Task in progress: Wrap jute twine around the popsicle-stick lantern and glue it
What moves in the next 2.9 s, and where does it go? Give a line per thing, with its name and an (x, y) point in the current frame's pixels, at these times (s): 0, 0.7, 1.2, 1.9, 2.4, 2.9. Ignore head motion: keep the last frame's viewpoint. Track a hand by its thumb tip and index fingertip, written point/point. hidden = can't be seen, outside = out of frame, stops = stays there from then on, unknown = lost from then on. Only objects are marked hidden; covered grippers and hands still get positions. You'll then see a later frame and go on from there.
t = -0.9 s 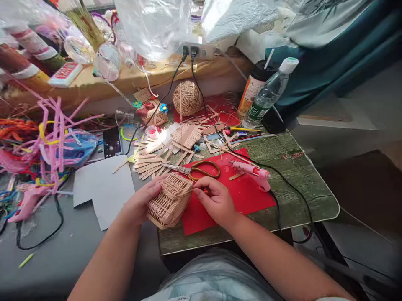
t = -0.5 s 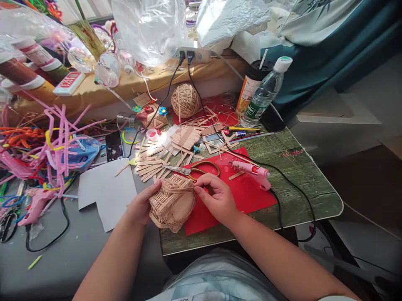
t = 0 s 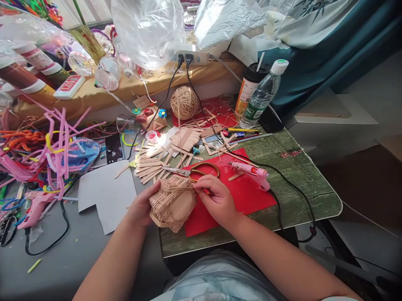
popsicle-stick lantern: (172, 203) (171, 204) (176, 210) (185, 220) (184, 216) (184, 215)
left hand: (160, 183)/(172, 184) (157, 186)/(178, 178) unknown

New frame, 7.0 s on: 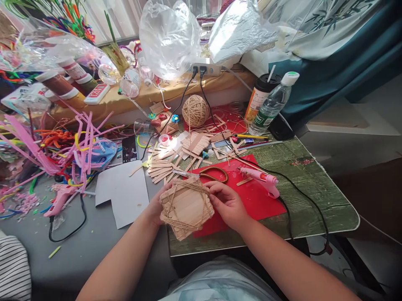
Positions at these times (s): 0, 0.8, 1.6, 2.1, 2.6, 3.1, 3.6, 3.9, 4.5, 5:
popsicle-stick lantern: (186, 207) hidden (192, 197) (190, 196) (188, 191) stops
pink hot glue gun with red label: (261, 178) (261, 178) (261, 178) (261, 178) (261, 178) (235, 184) (218, 187) (214, 183) (220, 178) (224, 178)
strand of jute twine: (207, 191) (205, 196) (206, 202) (207, 202) (204, 198) (201, 195) stops
right hand: (210, 195)/(209, 196) (210, 201)/(210, 205) (208, 208)/(209, 213) (210, 209)/(208, 210) (260, 191)/(267, 180) (233, 195)/(226, 186) (218, 198)/(209, 186) (214, 194)/(205, 184) (217, 189)/(217, 185) (220, 190)/(225, 189)

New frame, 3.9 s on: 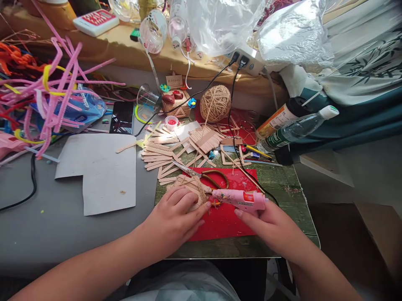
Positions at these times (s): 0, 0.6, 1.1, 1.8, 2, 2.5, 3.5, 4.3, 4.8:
pink hot glue gun with red label: (241, 200) (240, 192) (241, 192) (236, 187) (237, 187) (243, 190) (241, 192) (260, 196) (267, 196)
right hand: (232, 209)/(219, 192) (232, 202)/(224, 193) (233, 203)/(231, 200) (229, 195)/(236, 204) (230, 196)/(239, 208) (234, 201)/(240, 212) (233, 204)/(224, 201) (252, 200)/(249, 196) (249, 222)/(253, 213)

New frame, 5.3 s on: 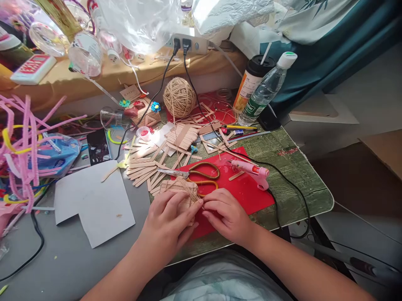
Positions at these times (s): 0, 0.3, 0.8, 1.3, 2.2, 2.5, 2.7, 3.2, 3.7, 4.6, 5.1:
left hand: (191, 218)/(202, 203) (192, 217)/(202, 202) (191, 217)/(200, 200) (191, 217)/(192, 191) (190, 217)/(195, 190) (190, 215)/(186, 185) (190, 215)/(185, 184) (190, 215)/(194, 195) (191, 215)/(188, 190) (191, 216)/(201, 203) (190, 216)/(205, 208)
right hand: (205, 213)/(202, 211) (205, 210)/(202, 215) (205, 211)/(201, 216) (205, 211)/(204, 218) (204, 212)/(202, 216) (204, 211)/(202, 217) (204, 211)/(203, 216) (204, 208)/(203, 215) (204, 208)/(204, 213) (210, 212)/(208, 207) (255, 186)/(263, 173)

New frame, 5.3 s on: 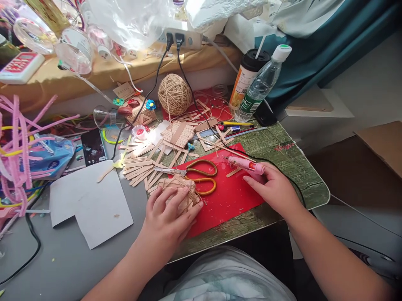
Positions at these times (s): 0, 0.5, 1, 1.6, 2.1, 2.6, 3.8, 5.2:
pink hot glue gun with red label: (249, 167) (244, 183) (228, 192) (226, 188) (226, 188) (256, 169) (247, 170) (247, 170)
strand of jute twine: (200, 198) (198, 198) (198, 198) (199, 198) (200, 198) (197, 198) (195, 201) (217, 206)
left hand: (187, 215)/(201, 206) (188, 214)/(201, 205) (189, 214)/(201, 205) (190, 214)/(201, 205) (191, 214)/(201, 205) (190, 214)/(201, 205) (190, 215)/(197, 209) (187, 213)/(193, 199)
right hand: (247, 176)/(250, 173) (239, 193)/(233, 185) (226, 204)/(220, 196) (219, 199)/(209, 194) (219, 200)/(208, 193) (243, 177)/(241, 172) (196, 203)/(200, 206) (214, 184)/(215, 183)

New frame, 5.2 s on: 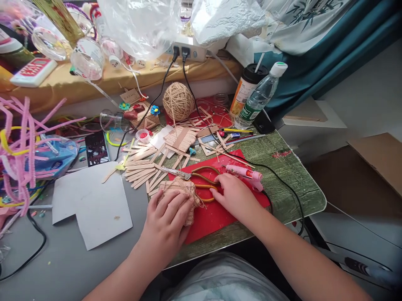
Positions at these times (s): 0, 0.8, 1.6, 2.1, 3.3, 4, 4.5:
scissors with orange loop handles: (193, 179) (223, 204) (258, 231) (287, 248) (221, 251) (217, 248) (224, 239)
right hand: (214, 189)/(216, 187) (249, 222)/(247, 221) (289, 250)/(276, 242) (301, 291)/(283, 255) (226, 263)/(208, 262) (209, 252)/(210, 255) (208, 248)/(224, 249)

